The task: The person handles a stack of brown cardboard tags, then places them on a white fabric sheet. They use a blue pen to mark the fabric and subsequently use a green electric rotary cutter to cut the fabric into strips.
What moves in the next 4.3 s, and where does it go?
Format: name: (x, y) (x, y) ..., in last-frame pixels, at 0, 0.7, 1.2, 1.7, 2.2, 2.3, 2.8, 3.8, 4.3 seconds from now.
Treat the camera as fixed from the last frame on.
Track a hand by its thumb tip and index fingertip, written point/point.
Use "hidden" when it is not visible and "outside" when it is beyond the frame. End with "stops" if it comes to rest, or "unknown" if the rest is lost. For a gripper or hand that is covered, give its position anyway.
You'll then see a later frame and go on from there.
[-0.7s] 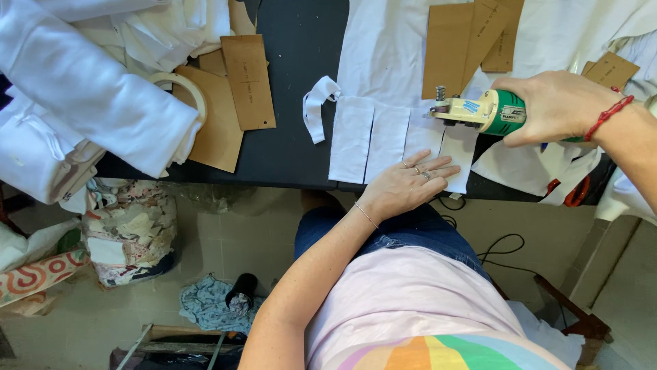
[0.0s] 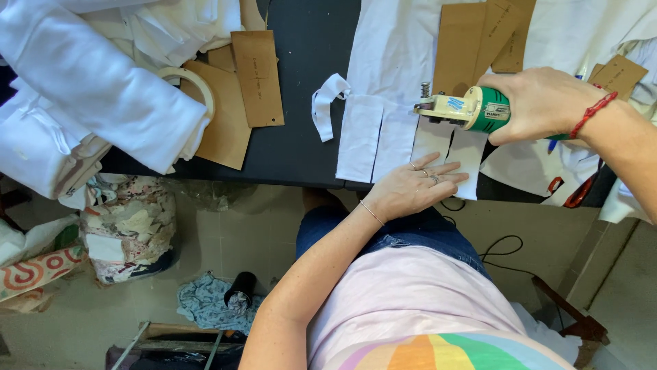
green electric rotary cutter: (483, 109) (458, 104) (424, 100) (381, 97) (529, 157) (560, 159) (544, 137) (499, 150) (499, 150)
white rectangular fabric strip: (359, 138) (359, 138) (359, 138) (359, 138) (359, 138) (359, 138) (360, 151) (224, 152) hidden
white rectangular fabric strip: (395, 141) (395, 141) (395, 141) (395, 141) (395, 141) (395, 141) (395, 141) (291, 205) (229, 128)
left hand: (448, 192)/(457, 186) (394, 148)/(407, 144) (392, 146)/(404, 142) (390, 145)/(402, 141) (386, 143)/(396, 142) (366, 135)/(367, 123) (362, 159)/(343, 161) (188, 123)/(177, 99) (260, 141)/(266, 135)
right hand: (494, 143)/(485, 105) (474, 134)/(466, 101) (447, 129)/(437, 94) (407, 126)/(401, 88) (510, 179)/(534, 134) (524, 167)/(574, 137) (513, 142)/(572, 120) (288, 200)/(282, 184) (411, 139)/(408, 128)

